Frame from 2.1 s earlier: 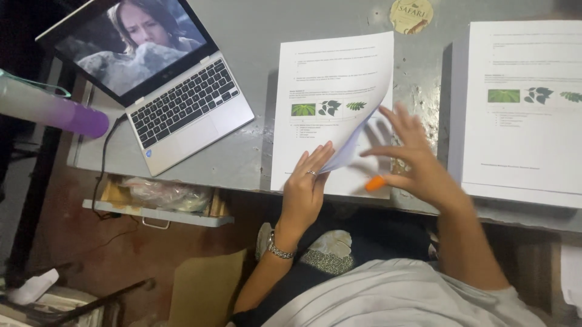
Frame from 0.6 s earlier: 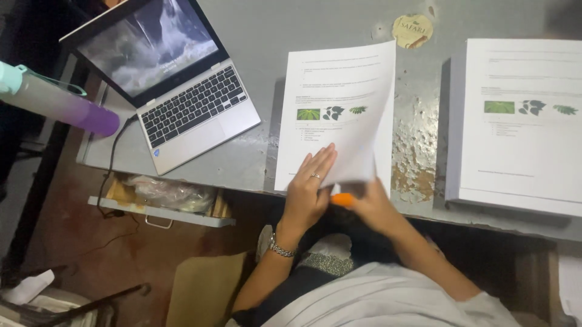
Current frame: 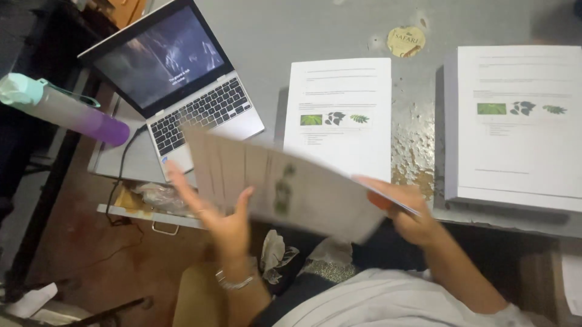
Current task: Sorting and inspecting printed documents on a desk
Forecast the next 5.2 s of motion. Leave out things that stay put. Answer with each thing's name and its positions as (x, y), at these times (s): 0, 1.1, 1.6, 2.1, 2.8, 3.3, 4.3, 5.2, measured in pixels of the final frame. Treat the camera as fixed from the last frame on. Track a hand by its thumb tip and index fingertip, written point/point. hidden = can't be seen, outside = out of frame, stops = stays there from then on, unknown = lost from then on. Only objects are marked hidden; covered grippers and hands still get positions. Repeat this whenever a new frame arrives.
bundle of printed sheets with leaf pictures: (291, 189) (341, 163) (357, 217) (433, 174) (530, 119) (522, 122) (514, 123) (503, 124)
left hand: (257, 189)/(182, 171) (279, 174)/(265, 171) (288, 197)/(275, 189) (417, 153)/(431, 131) (442, 176)/(444, 147) (442, 175)/(446, 148) (446, 178)/(448, 150) (430, 198)/(439, 171)
right hand: (384, 204)/(361, 179) (396, 171)/(413, 150) (474, 257)/(458, 236) unknown

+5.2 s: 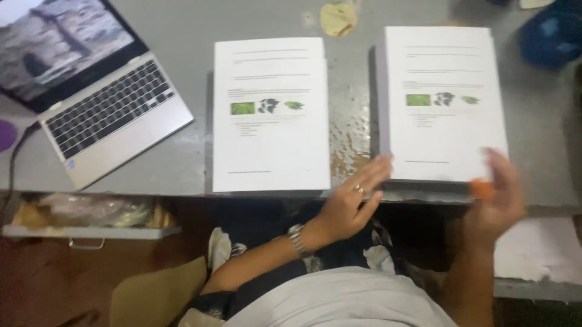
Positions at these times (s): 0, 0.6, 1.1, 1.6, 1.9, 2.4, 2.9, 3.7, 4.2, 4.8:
left hand: (378, 189)/(385, 162) (306, 198)/(285, 156) (301, 194)/(283, 158) (290, 183)/(283, 156) (278, 177)/(282, 156) (265, 190)/(280, 156) (265, 187)/(280, 156) (288, 181)/(282, 155) (285, 179)/(281, 155) (293, 185)/(281, 153)
right hand: (474, 184)/(490, 163) (302, 176)/(299, 161) (305, 178)/(303, 162) (311, 175)/(313, 162) (326, 193)/(325, 164) (325, 184)/(321, 156) (323, 187)/(321, 155) (307, 179)/(316, 155) (318, 182)/(322, 160) (312, 172)/(308, 147)

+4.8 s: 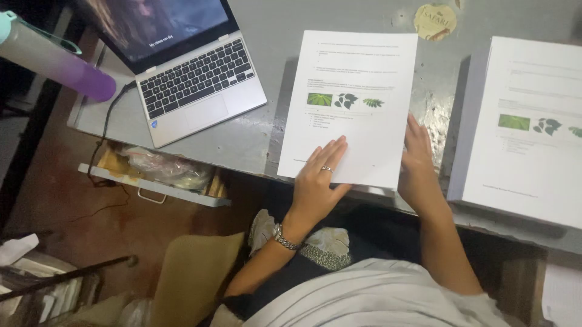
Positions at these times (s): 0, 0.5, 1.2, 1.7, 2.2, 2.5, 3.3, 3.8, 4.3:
bundle of printed sheets with leaf pictures: (349, 107) (347, 107) (328, 206) (370, 142) (372, 144) (369, 171) outside (549, 114) (543, 117)
left hand: (353, 178)/(348, 145) (343, 167)/(345, 144) (251, 188)/(204, 153) (293, 164)/(284, 153) (296, 154)/(289, 147) (283, 164)/(280, 162) (468, 111)/(475, 86) (470, 162)/(473, 131) (470, 163)/(474, 132)
right hand: (373, 170)/(375, 144) (352, 186)/(369, 140) (444, 206)/(433, 190) (454, 162)/(482, 139) (440, 151)/(458, 138) (455, 195)/(458, 175) outside outside outside

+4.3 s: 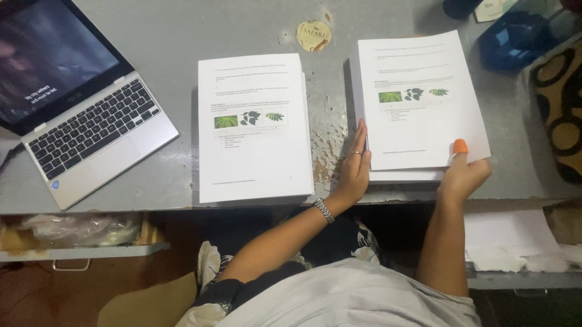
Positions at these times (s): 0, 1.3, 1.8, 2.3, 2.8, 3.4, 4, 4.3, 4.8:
left hand: (369, 151)/(365, 125) (372, 157)/(363, 125) (381, 162)/(366, 126) (379, 159)/(364, 125) (379, 160)/(367, 126) (375, 160)/(367, 128) (377, 163)/(365, 129) (375, 166)/(364, 131) (276, 182)/(272, 161)
right hand: (460, 141)/(467, 142) (537, 155)/(476, 122) (528, 152)/(469, 117) (503, 176)/(487, 129) (460, 184)/(468, 141) (499, 185)/(470, 133) (501, 182)/(462, 130) (497, 170)/(491, 136) (315, 202)/(309, 171)

